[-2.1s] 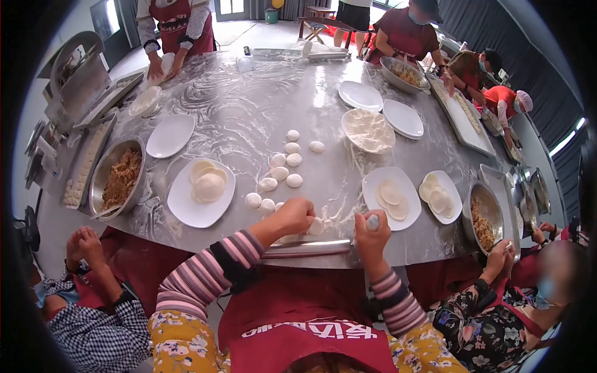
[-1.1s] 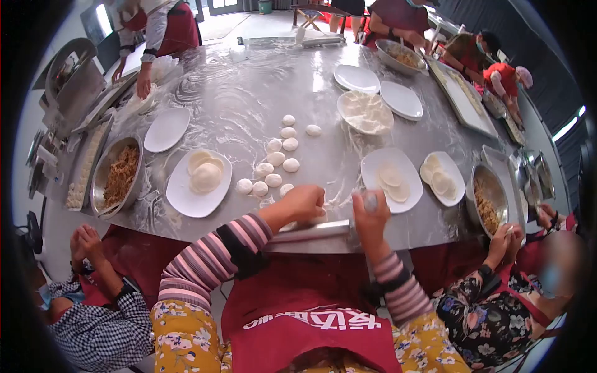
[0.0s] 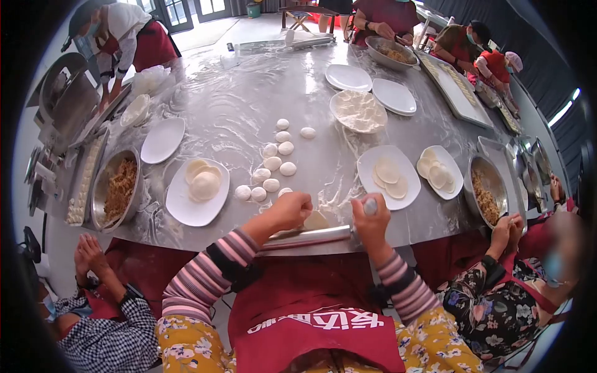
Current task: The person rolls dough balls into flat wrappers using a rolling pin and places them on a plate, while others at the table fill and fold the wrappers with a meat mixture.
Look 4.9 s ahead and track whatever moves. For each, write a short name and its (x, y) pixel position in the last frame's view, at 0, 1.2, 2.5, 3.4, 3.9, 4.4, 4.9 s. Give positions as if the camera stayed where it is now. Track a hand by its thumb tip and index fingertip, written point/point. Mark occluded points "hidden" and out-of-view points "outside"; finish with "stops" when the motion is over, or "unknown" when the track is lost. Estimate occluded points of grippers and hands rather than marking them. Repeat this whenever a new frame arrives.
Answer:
steel rolling pin with handle: (310, 237) (315, 221) (334, 244) (311, 236) (316, 223) (313, 233) (311, 233)
white dough piece: (314, 221) (325, 206) (385, 175) stops
white dough piece: (285, 192) (285, 192) hidden (307, 220) (312, 220) (317, 219) (319, 219)
left hand: (309, 213)/(309, 209) (319, 209)/(313, 206) (356, 174)/(354, 169) (310, 209)/(307, 204) (323, 210)/(320, 209) (315, 211)/(309, 208) (313, 214)/(311, 211)
right hand: (351, 195)/(362, 196) (347, 181)/(358, 182) (357, 221)/(369, 221) (353, 200)/(364, 202) (349, 183)/(360, 184) (352, 190)/(363, 192) (353, 194)/(364, 195)

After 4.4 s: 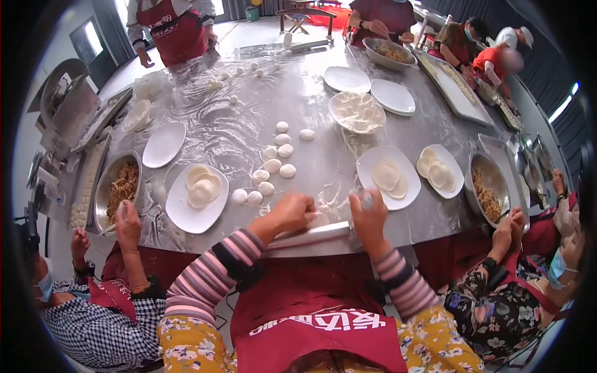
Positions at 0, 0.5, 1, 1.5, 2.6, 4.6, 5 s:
steel rolling pin with handle: (312, 234) (310, 234) (315, 223) (314, 223) (320, 243) (342, 223) (331, 236)
white dough piece: (317, 221) (319, 221) (322, 209) (325, 209) (316, 226) (385, 161) (385, 161)
left hand: (315, 212)/(309, 210) (313, 216)/(311, 213) (315, 210)/(314, 208) (317, 209)/(316, 207) (321, 215)/(318, 211) (301, 210)/(298, 208) (308, 217)/(307, 216)
right hand: (351, 191)/(362, 193) (352, 195)/(363, 196) (346, 182)/(357, 184) (347, 183)/(357, 185) (353, 216)/(364, 214) (345, 209)/(358, 202) (346, 197)/(359, 191)

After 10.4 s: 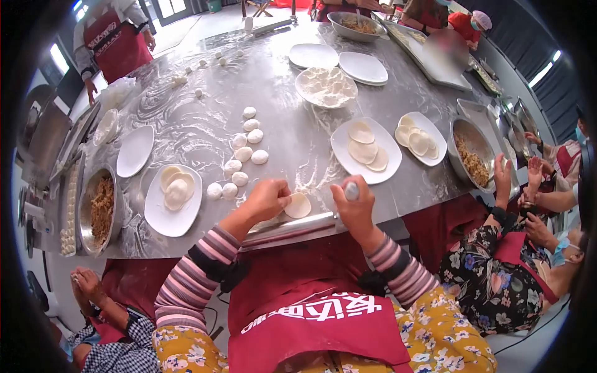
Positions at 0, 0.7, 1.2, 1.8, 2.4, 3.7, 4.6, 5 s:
steel rolling pin with handle: (291, 229) (301, 210) (300, 210) (306, 225) (300, 221) (306, 229) (300, 239) (299, 241)
white dough piece: (298, 205) (285, 190) (283, 191) (276, 209) (276, 211) (371, 158) stops
white dough piece: (229, 190) (229, 190) (229, 190) (229, 190) (229, 190) hidden hidden (283, 217)
left hand: (290, 198)/(286, 196) (291, 193)/(286, 193) (288, 195)/(284, 195) (284, 198)/(284, 197) (280, 203)/(280, 201) (299, 160)/(301, 146) (227, 215)/(224, 206) (284, 210)/(282, 208)
right hand: (331, 183)/(343, 182) (316, 161)/(330, 152) (316, 163)/(329, 153) (327, 183)/(340, 174) (325, 177)/(339, 170) (334, 194)/(347, 191) (333, 192)/(345, 189) (326, 189)/(339, 183)

